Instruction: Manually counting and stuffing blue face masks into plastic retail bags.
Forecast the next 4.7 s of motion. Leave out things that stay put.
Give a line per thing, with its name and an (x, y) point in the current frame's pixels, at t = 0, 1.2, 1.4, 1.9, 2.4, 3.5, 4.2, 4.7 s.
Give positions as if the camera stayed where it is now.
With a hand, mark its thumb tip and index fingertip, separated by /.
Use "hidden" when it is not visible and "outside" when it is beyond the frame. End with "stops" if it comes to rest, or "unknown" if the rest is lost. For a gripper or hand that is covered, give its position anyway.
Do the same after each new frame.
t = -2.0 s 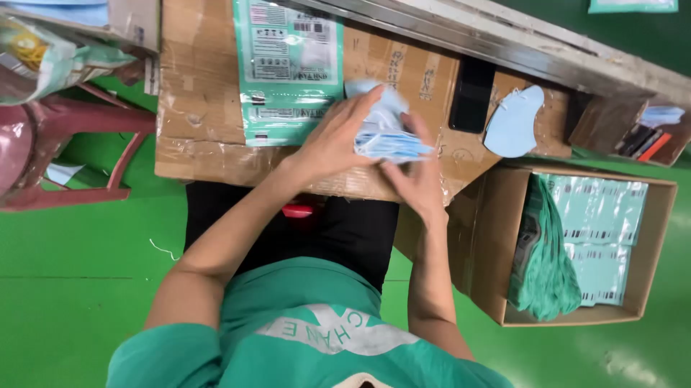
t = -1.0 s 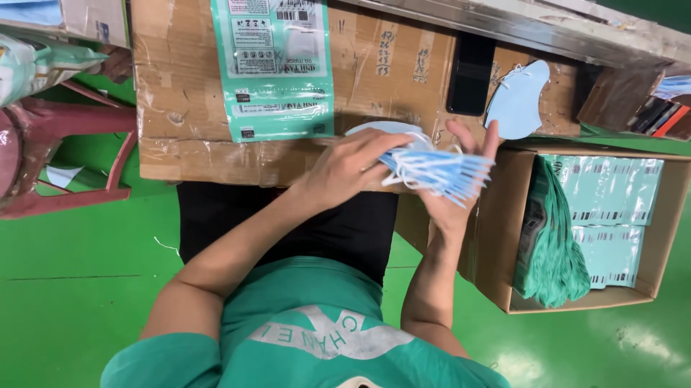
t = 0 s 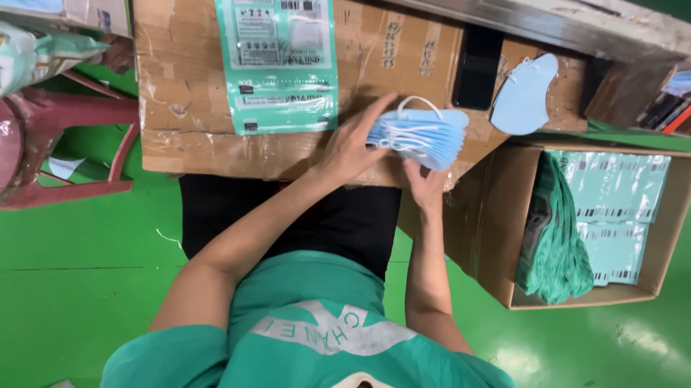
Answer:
stack of blue face masks: (421, 136) (337, 120) (337, 137) (343, 134) (356, 96) hidden hidden hidden
green plastic retail bag: (279, 60) (264, 64) (284, 70) (299, 66) (299, 67) (273, 134) (334, 160) (333, 166)
left hand: (393, 155)/(391, 97) (305, 104)/(304, 100) (297, 92)/(295, 90) (322, 127)/(322, 110) (328, 133)/(323, 112) (308, 156)/(301, 120) (291, 136)/(287, 128) (316, 150)/(312, 144)
right hand: (405, 158)/(422, 129) (354, 103)/(351, 89) (349, 120)/(356, 114) (360, 113)/(373, 93) (358, 130)/(349, 121) (353, 144)/(364, 128) (417, 120)/(418, 118) (385, 131)/(388, 128)

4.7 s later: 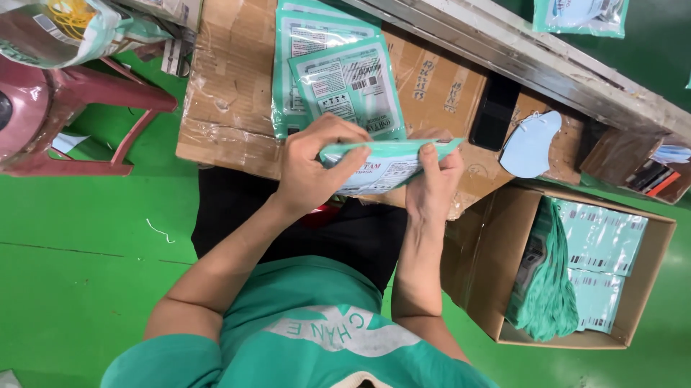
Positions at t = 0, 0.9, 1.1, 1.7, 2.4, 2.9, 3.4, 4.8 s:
green plastic retail bag: (387, 165) (551, 42) (595, 9) (595, 9) (595, 9) (595, 9) hidden hidden
stack of blue face masks: hidden hidden hidden hidden outside outside (451, 141) (450, 136)
green plastic retail bag: (345, 91) (371, 92) (362, 86) (339, 66) (339, 80) stops
left hand: (366, 150)/(364, 144) (354, 179)/(350, 150) (347, 170)/(340, 139) (323, 116)/(294, 68) outside outside (415, 177)/(436, 91) (336, 115)/(340, 109)
right hand: (422, 146)/(423, 145) (435, 135)/(449, 112) (401, 124)/(413, 104) (359, 113)/(391, 78) (410, 115)/(424, 96) (439, 118)/(473, 97) (432, 169)/(487, 127) (465, 150)/(473, 138)

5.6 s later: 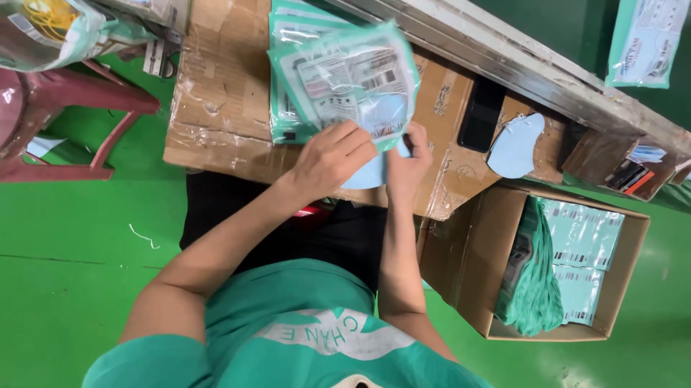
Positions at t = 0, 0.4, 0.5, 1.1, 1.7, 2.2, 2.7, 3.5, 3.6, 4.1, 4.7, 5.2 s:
stack of blue face masks: (376, 145) (387, 139) (397, 126) hidden hidden hidden hidden hidden hidden hidden hidden hidden
green plastic retail bag: (351, 86) (359, 79) (366, 78) (375, 112) (397, 152) (389, 167) (377, 165) (586, 20) (586, 20) hidden hidden hidden
stack of blue face masks: hidden hidden hidden hidden hidden hidden hidden hidden hidden (425, 145) (418, 151) (380, 140)
left hand: (364, 149)/(365, 141) (367, 140)/(366, 128) (370, 140)/(367, 126) (390, 192)/(399, 179) (370, 128)/(368, 119) (372, 134)/(371, 128) (380, 158)/(388, 150) outside outside (398, 176)/(409, 99) (388, 168)/(400, 116) (322, 119)/(330, 112)
right hand: (383, 137)/(393, 132) (392, 133)/(412, 115) (407, 130)/(433, 114) (407, 147)/(411, 137) (446, 147)/(448, 140) (430, 155)/(427, 154) (394, 169)/(402, 161) (496, 150)/(502, 136) (477, 146)/(492, 129) (414, 165)/(460, 131) (402, 168)/(442, 140) (412, 137)/(415, 120)

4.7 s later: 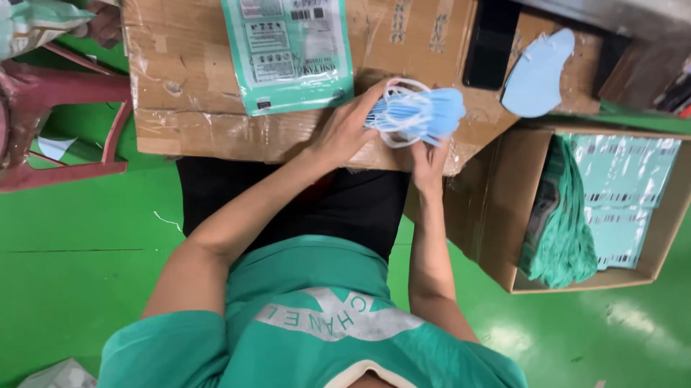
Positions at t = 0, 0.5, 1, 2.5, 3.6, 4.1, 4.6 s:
stack of blue face masks: (419, 112) (375, 105) (347, 131) hidden hidden hidden hidden
green plastic retail bag: (292, 52) (297, 43) (304, 52) (367, 57) (381, 140) (383, 143) outside
left hand: (389, 136)/(392, 75) (306, 94)/(311, 84) (332, 87)/(328, 83) (387, 184)/(392, 176) (351, 119)/(345, 107) (370, 120)/(366, 114) outside
right hand: (403, 134)/(446, 94) (410, 96)/(412, 75) (358, 115)/(366, 109) (409, 110)/(406, 99) (434, 120)/(433, 115) (403, 128)/(405, 129) (555, 108)/(568, 80)

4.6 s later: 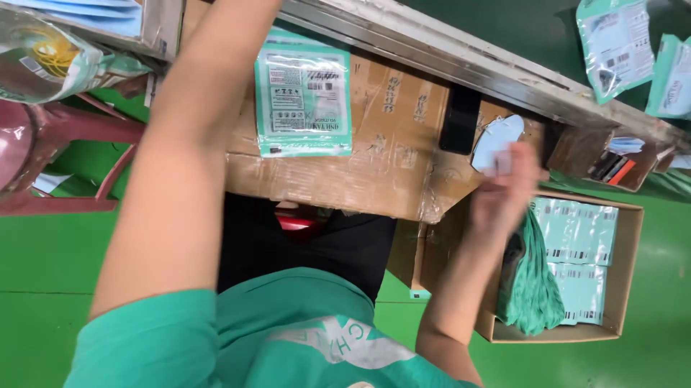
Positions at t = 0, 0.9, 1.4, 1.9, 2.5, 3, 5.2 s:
stack of blue face masks: hidden (395, 174) (409, 159) (345, 181) (366, 162) (401, 129) hidden
green plastic retail bag: (304, 99) (304, 99) (298, 108) (295, 111) (334, 106) (375, 116) hidden
left hand: (404, 31)/(411, 6) (386, 201)/(379, 129) (307, 151)/(315, 141) (329, 152)/(329, 147) (352, 166)/(346, 143) (368, 181)/(366, 170) unknown
right hand: (512, 165)/(521, 146) (376, 184)/(426, 145) (423, 163)/(422, 149) (358, 170)/(361, 160) (380, 148)/(396, 134) (386, 167)/(384, 158) (447, 140)/(472, 118)

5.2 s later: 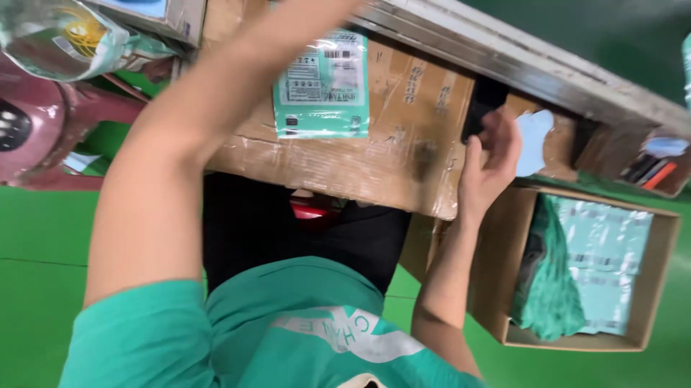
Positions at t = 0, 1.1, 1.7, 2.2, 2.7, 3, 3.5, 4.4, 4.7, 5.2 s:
stack of blue face masks: hidden (421, 154) (357, 139) (373, 150) (392, 144) (386, 150) (410, 117) hidden hidden hidden
green plastic retail bag: (322, 86) (322, 86) (328, 73) (363, 88) (403, 100) (376, 88) (385, 102) (418, 167) (413, 171) (471, 155)
right hand: (469, 137)/(498, 115) (415, 166)/(454, 136) (378, 132)/(382, 119) (386, 139)/(398, 132) (414, 135)/(427, 127) (401, 140)/(438, 121) (406, 153)/(399, 145) (458, 164)/(460, 154) (441, 165)/(440, 161) (490, 183)/(507, 158)

